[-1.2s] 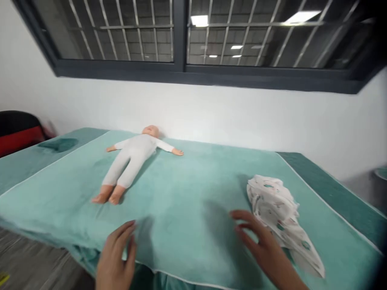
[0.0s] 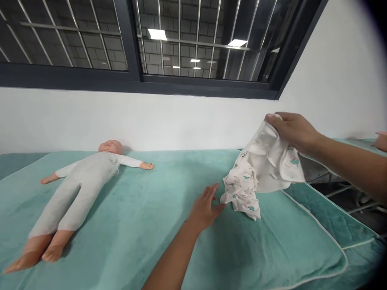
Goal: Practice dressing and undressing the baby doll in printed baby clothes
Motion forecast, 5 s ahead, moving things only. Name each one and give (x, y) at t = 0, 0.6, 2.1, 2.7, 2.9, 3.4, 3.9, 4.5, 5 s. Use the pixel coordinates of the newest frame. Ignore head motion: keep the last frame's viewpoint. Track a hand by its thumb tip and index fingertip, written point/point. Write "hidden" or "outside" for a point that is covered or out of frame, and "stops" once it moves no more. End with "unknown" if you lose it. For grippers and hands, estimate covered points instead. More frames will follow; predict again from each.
printed baby shirt: (273, 157) (218, 127) (179, 215) (181, 212) (186, 211) (191, 208) (180, 206) (182, 197) (178, 194)
left hand: (225, 205)/(220, 184) (230, 215)/(233, 206) (172, 197)/(167, 196) (136, 204)/(137, 203) (132, 214)/(134, 212) (143, 181)/(139, 176) (168, 185)/(166, 179) (172, 178)/(170, 174) (136, 194)/(133, 194)
right hand: (269, 114)/(270, 128) (231, 70)/(225, 87) (177, 190)/(174, 194) (198, 185)/(191, 182) (205, 183)/(200, 180) (208, 171)/(210, 168) (181, 183)/(185, 176) (183, 179)/(183, 173) (175, 195)/(179, 183)

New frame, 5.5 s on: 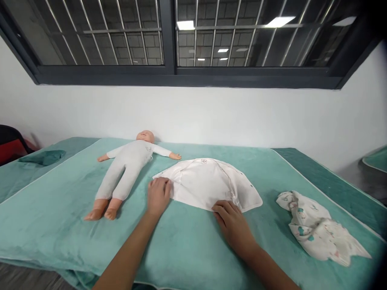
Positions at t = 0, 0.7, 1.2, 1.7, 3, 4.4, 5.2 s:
baby doll: (135, 155) (135, 155) (135, 155) hidden (208, 171) (218, 173) (218, 173)
printed baby shirt: (206, 184) (204, 186) (206, 193) (206, 193) (206, 193) (184, 192) (186, 192)
left hand: (169, 183)/(170, 184) (173, 194)/(170, 203) (127, 174)/(125, 167) unknown
right hand: (217, 213)/(212, 210) (221, 209)/(220, 214) (173, 160)/(173, 160) unknown

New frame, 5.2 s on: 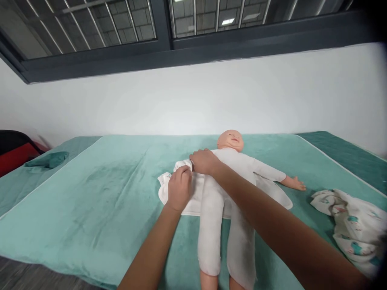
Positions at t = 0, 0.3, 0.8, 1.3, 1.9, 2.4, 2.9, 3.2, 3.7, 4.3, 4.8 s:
baby doll: (230, 169) (231, 174) (226, 172) (222, 168) (215, 172) (213, 173) stops
printed baby shirt: (193, 192) (194, 192) (194, 191) (193, 190) (263, 193) (191, 172) (189, 170) (189, 173) (189, 178) (194, 178) (248, 190)
left hand: (188, 175)/(190, 173) (190, 174)/(190, 173) (192, 174)/(190, 171) (186, 162)/(186, 160) (211, 155)/(215, 151) (170, 184)/(170, 173) (156, 174)/(159, 161) (170, 197)/(170, 183) (182, 199)/(179, 204) (194, 213)/(188, 197) (199, 190)/(201, 194)
right hand: (191, 167)/(193, 164) (209, 152)/(205, 152) (251, 165)/(252, 163) (236, 162)/(247, 152) (229, 167)/(237, 155) (229, 168)/(237, 155) (230, 167)/(238, 155) (230, 167)/(237, 155) (230, 169)/(235, 155) (228, 168)/(231, 155) (259, 159)/(256, 158)

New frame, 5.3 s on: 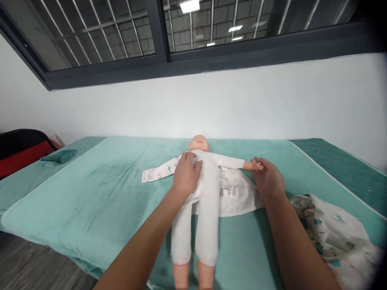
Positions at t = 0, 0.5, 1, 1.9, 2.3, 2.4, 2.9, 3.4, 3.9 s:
baby doll: (203, 172) (203, 170) (197, 170) (198, 170) (193, 174) (191, 174) (183, 182) stops
printed baby shirt: (230, 192) (230, 192) (227, 192) (222, 180) (196, 173) (194, 175) (192, 174) (194, 166) (194, 166)
printed baby pants: (337, 238) (337, 238) (337, 238) (337, 238) (337, 238) (337, 238) (337, 238) (337, 238) (332, 228)
left hand: (199, 162)/(200, 158) (227, 163)/(230, 153) (217, 157)/(224, 154) (224, 158)/(228, 155) (190, 149)/(197, 150) (189, 151)/(194, 150) (196, 163)/(198, 154) (179, 175)/(176, 170) (178, 171)/(176, 166)

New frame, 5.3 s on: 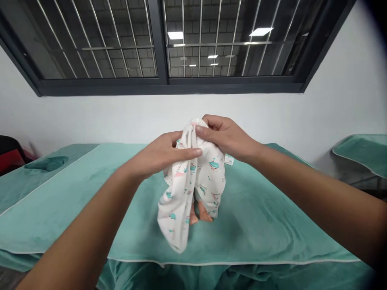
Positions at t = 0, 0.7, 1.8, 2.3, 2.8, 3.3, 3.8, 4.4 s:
printed baby pants: (190, 179) (193, 185) (193, 232) (201, 222) (196, 195) (200, 199) (199, 205) (203, 203)
left hand: (200, 151)/(195, 143) (195, 154)/(197, 152) (204, 194)/(203, 198) (211, 192)/(212, 189) (197, 165)/(198, 163) (199, 172)/(200, 166) (200, 175)/(200, 174) (208, 189)/(209, 176)
right hand: (196, 127)/(202, 137) (205, 157)/(197, 163) (215, 207)/(220, 214) (220, 193)/(217, 194) (212, 168)/(214, 171) (214, 163)/(214, 167) (216, 193)/(207, 184) (215, 176)/(210, 174)

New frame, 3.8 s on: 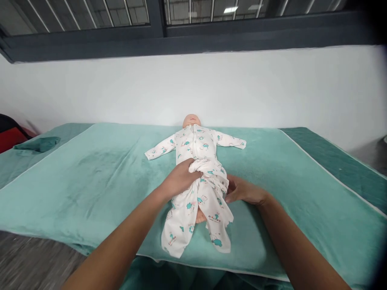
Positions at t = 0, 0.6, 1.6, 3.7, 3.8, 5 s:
printed baby pants: (200, 201) (206, 200) (190, 188) (194, 235) (194, 234) (192, 218)
left hand: (203, 171)/(203, 169) (213, 194)/(215, 174) (195, 154)/(193, 155) (180, 227)/(180, 231) (179, 226)/(180, 229) (177, 189)/(177, 185)
right hand: (224, 198)/(212, 182) (223, 171)/(217, 167) (193, 159)/(195, 158) unknown

